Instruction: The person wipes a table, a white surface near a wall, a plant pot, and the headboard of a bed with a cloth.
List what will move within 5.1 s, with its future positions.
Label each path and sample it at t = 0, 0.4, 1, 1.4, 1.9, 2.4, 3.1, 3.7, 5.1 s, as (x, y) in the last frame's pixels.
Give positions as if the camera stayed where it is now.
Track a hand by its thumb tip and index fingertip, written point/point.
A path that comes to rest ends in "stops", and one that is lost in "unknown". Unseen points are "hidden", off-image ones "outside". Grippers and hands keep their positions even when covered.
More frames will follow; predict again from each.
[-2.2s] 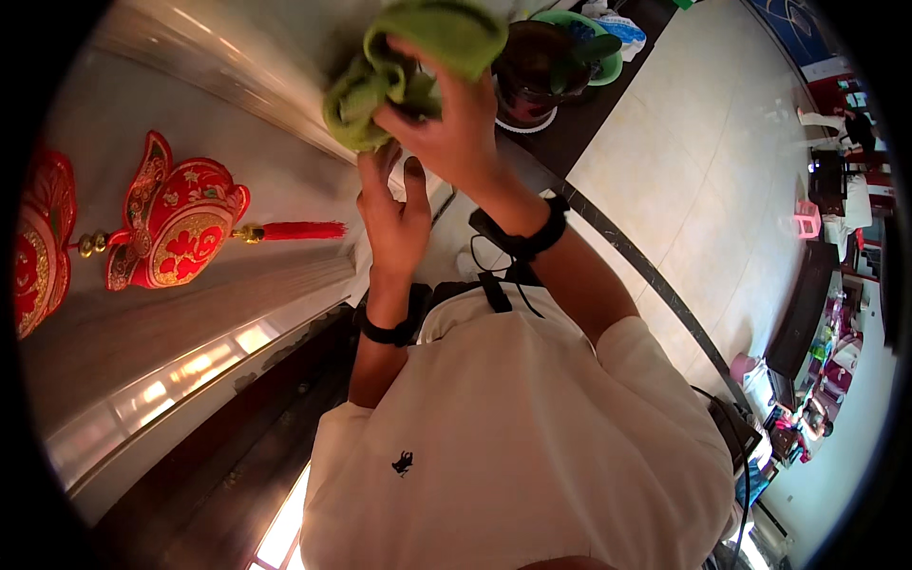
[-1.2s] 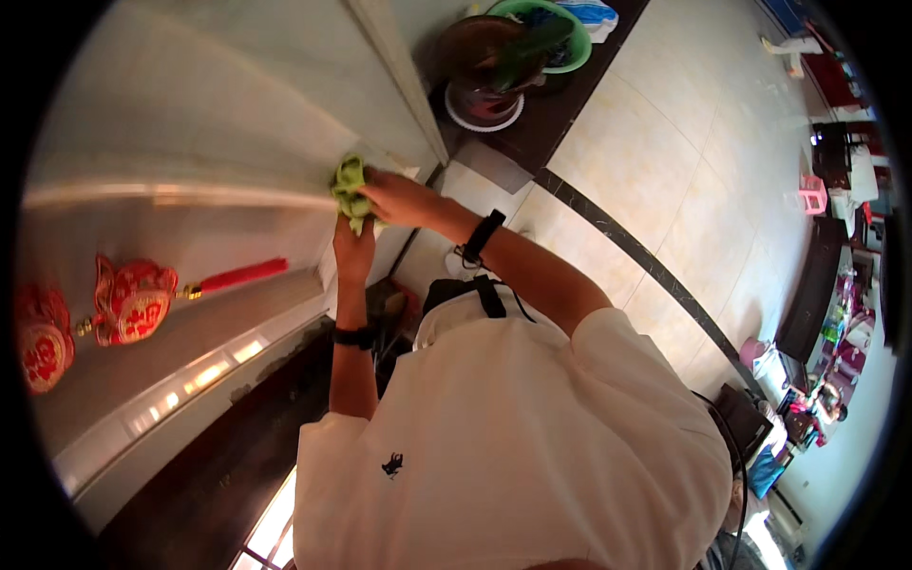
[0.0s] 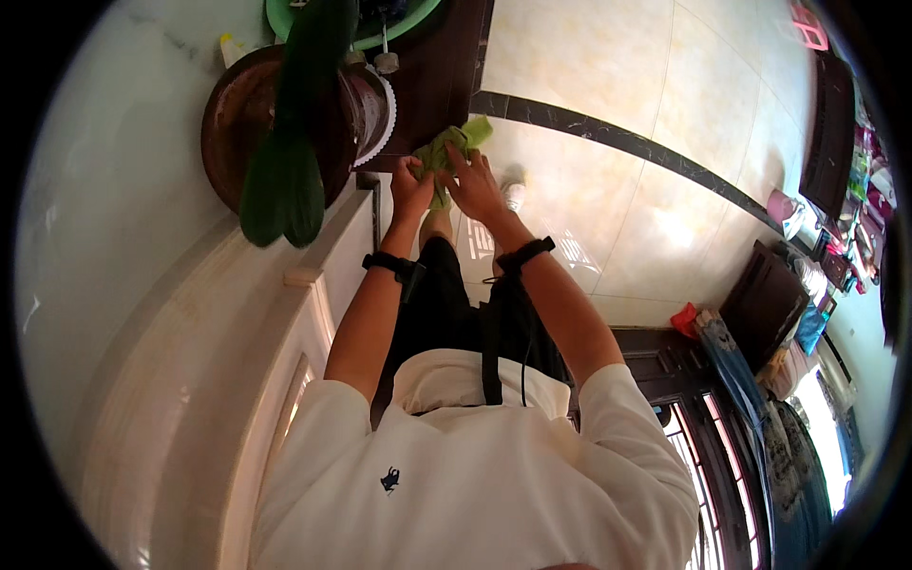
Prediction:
green cleaning cloth: (446, 151) (428, 87) (425, 129) (438, 131) (430, 125) (456, 61) (433, 68) (447, 101) outside
green plastic basin with umbrellas: (363, 14) (363, 14) (363, 14) (363, 14) (363, 14) (363, 14) (363, 14) (363, 14) outside
left hand: (433, 167)/(419, 161) (444, 139)/(420, 116) (431, 169)/(413, 152) (450, 180)/(433, 158) (444, 155)/(435, 145) (455, 109)/(446, 95) (462, 102)/(441, 75) (454, 126)/(454, 111) (470, 29)/(452, 41)
right hand: (445, 171)/(450, 140) (415, 118)/(415, 86) (427, 139)/(416, 122) (442, 149)/(432, 130) (439, 146)/(416, 127) (463, 75)/(445, 56) (454, 81)/(431, 65) (466, 103)/(450, 97) outside

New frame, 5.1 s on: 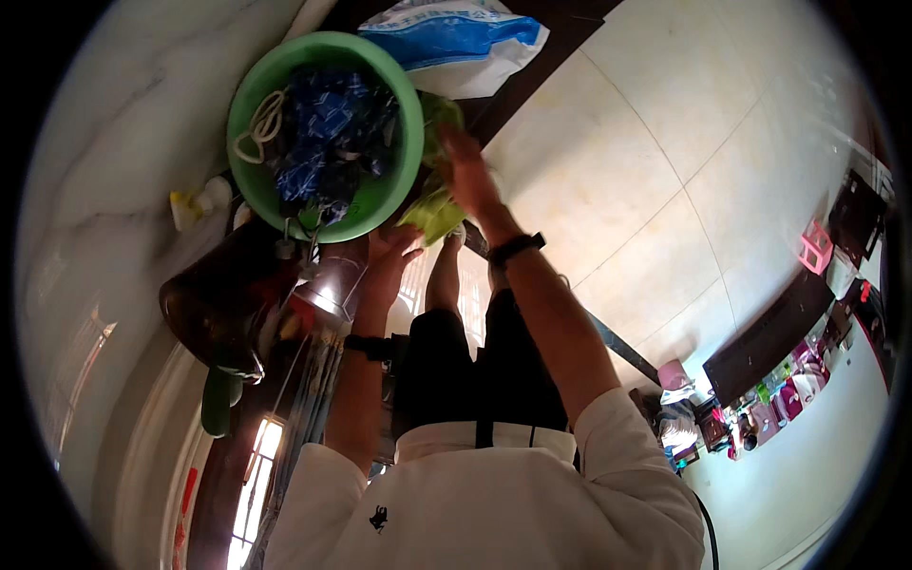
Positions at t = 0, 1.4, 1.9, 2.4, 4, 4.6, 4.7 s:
green cleaning cloth: (437, 171) (401, 139) (367, 160) (373, 108) (396, 155) (383, 188) (377, 194)
green plastic basin with umbrellas: (325, 137) (425, 247) (434, 282) (432, 295) (420, 317) (404, 314) (404, 313)
left hand: (408, 229)/(397, 211) (486, 334)/(475, 315) (502, 352)/(495, 342) (507, 358)/(498, 347) (503, 373)/(499, 365) (489, 366)/(485, 355) (491, 367)/(487, 356)
right hand: (431, 170)/(434, 132) (418, 137)/(400, 120) (374, 159)/(350, 148) (376, 104)/(350, 102) (396, 165)/(382, 158) (375, 194)/(367, 187) (372, 197)/(363, 192)

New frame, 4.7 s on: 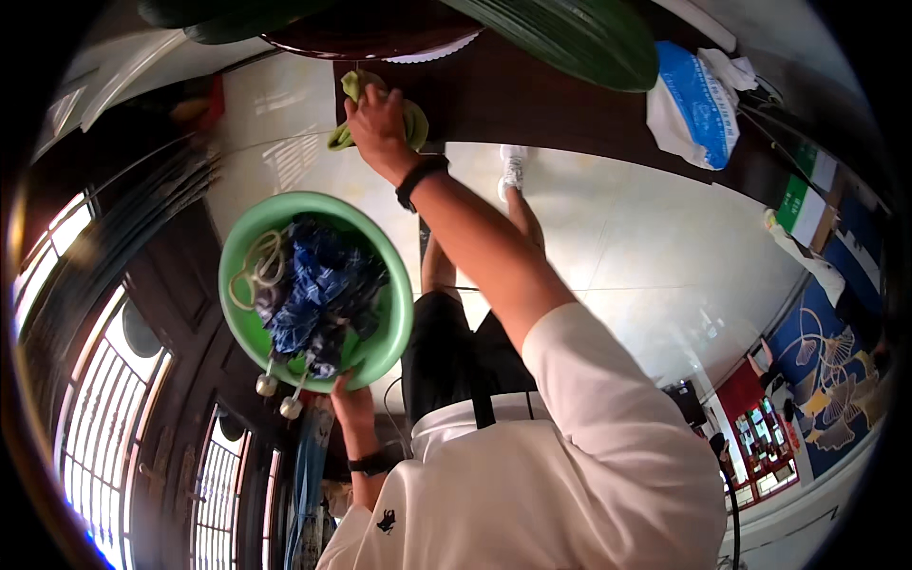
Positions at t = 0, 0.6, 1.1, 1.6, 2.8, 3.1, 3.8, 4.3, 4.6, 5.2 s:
green cleaning cloth: (370, 114) (481, 92) (459, 104) (504, 79) (436, 130) (484, 108) (395, 136) (464, 77) (441, 95) (440, 146)
green plastic basin with umbrellas: (315, 292) (336, 298) (323, 301) (350, 306) (342, 300) (352, 304) (352, 303) (347, 301) (348, 299) (331, 297)
left hand: (347, 372)/(346, 356) (362, 374)/(359, 359) (355, 380)/(349, 370) (361, 384)/(353, 370) (365, 377)/(365, 375) (373, 382)/(371, 374) (368, 378)/(361, 367) (356, 380)/(356, 377) (353, 372)/(352, 366) (329, 382)/(320, 361)
right hand: (363, 112)/(359, 97) (449, 96)/(450, 84) (475, 102)/(466, 79) (502, 74)/(493, 45) (441, 129)/(421, 99) (480, 110)/(455, 80) (376, 137)/(353, 132) (451, 71)/(436, 58) (434, 83)/(431, 70) (426, 136)/(407, 119)

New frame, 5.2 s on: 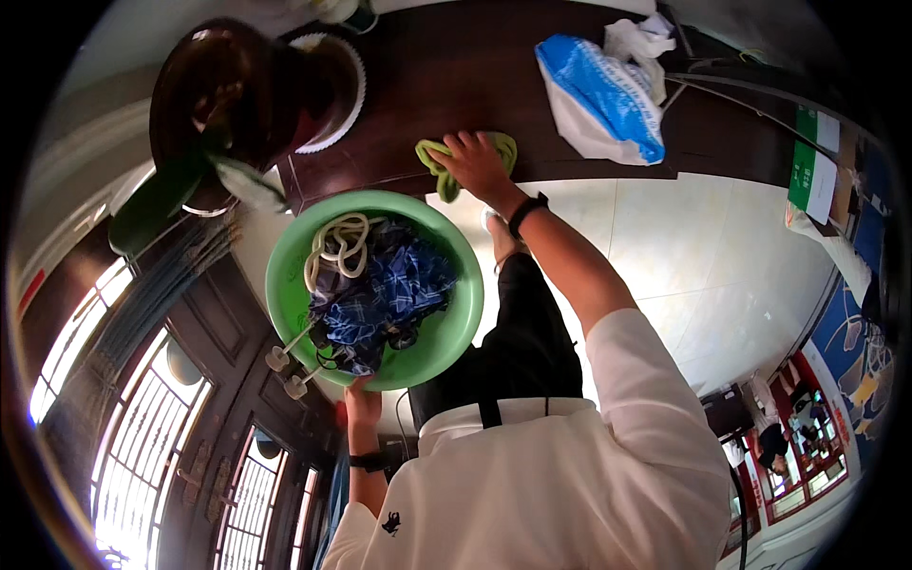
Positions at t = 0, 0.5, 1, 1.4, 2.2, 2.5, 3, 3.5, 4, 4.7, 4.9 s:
green cleaning cloth: (460, 160) (575, 190) (612, 207) (660, 171) (579, 184) (545, 187) (608, 171) (638, 175) (616, 172) (645, 173) (641, 171)
green plastic basin with umbrellas: (373, 289) (428, 190) (453, 122) (458, 104) (479, 88) stops
left hand: (367, 375)/(360, 357) (391, 294)/(388, 268) (404, 205)/(407, 187) (410, 176)/(416, 166) (475, 226)/(477, 207) (537, 231)/(540, 189) (576, 189)/(600, 174) (580, 173)/(612, 172) (587, 182)/(616, 184) (621, 173)/(625, 161) (626, 177)/(630, 162)
right hand: (449, 152)/(433, 140) (559, 180)/(557, 170) (613, 205)/(614, 183) (656, 174)/(667, 163) (574, 186)/(595, 177) (535, 205)/(551, 180) (597, 195)/(622, 178) (625, 181)/(644, 175) (611, 177)/(621, 175) (639, 177)/(655, 169) (633, 179)/(655, 172)

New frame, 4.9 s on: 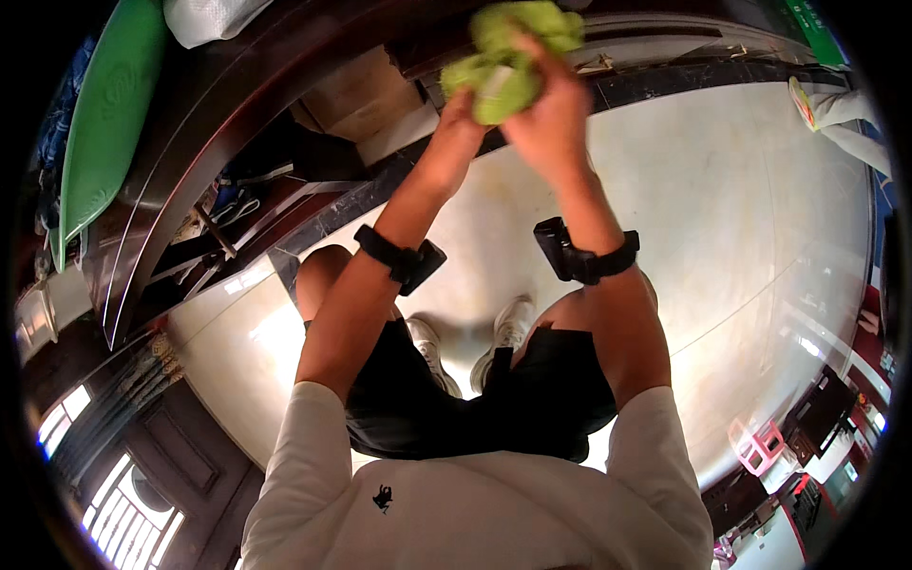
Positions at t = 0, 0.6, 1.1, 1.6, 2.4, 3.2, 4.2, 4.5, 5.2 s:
green cleaning cloth: (507, 60) (422, 84) (444, 73) (456, 84) (453, 65) (516, 68) (525, 76) (511, 82) (481, 90)
left hand: (493, 95)/(497, 73) (377, 84)/(358, 64) (415, 35)/(415, 20) (456, 25)/(455, 16) (420, 7)/outside (497, 51)/(490, 40) (435, 102)/(421, 95) (444, 108)/(469, 122) (419, 112)/(425, 100)
right hand: (495, 80)/(516, 23) (451, 99)/(463, 43) (455, 85)/(486, 55) (510, 100)/(523, 111) (504, 64)/(460, 75) (564, 62)/(548, 69) (578, 63)/(586, 60) (541, 66)/(556, 51) (499, 76)/(514, 70)

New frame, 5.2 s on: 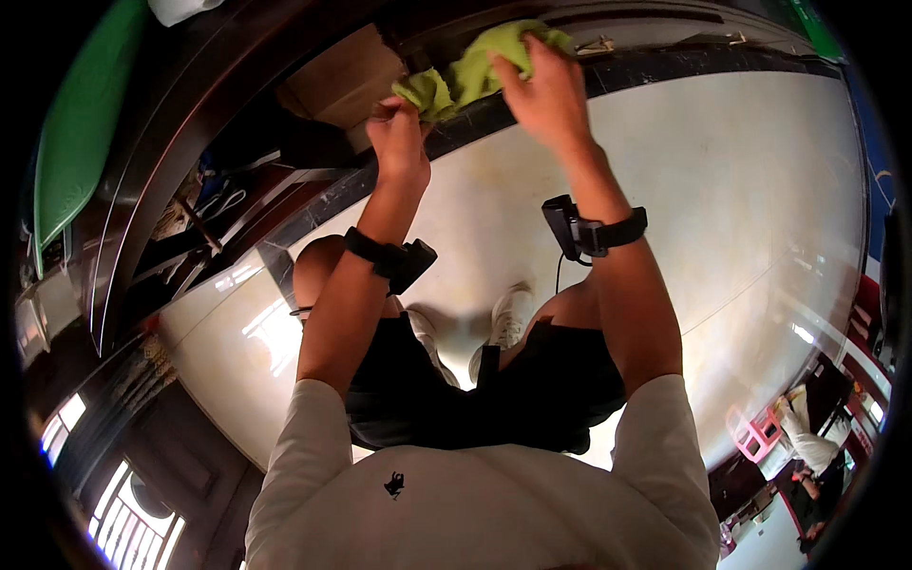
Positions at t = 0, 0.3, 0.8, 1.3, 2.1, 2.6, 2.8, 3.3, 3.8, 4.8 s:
green cleaning cloth: (479, 68) (450, 81) (448, 75) (453, 68) (447, 73) (506, 65) (489, 57) (484, 84) (738, 370) hidden
left hand: (412, 93)/(418, 81) (410, 88)/(404, 69) (437, 99)/(406, 66) (443, 84)/(406, 56) (428, 84)/(433, 95) (487, 113)/(478, 86) (487, 106)/(484, 76) (493, 116)/(486, 96) (765, 439)/(787, 374) unknown
right hand: (499, 53)/(514, 48) (452, 77)/(473, 66) (457, 62)/(475, 51) (480, 51)/(492, 53) (478, 58)/(489, 57) (534, 42)/(544, 34) (527, 46)/(535, 29) (522, 111)/(520, 94) (692, 380)/(717, 321) unknown

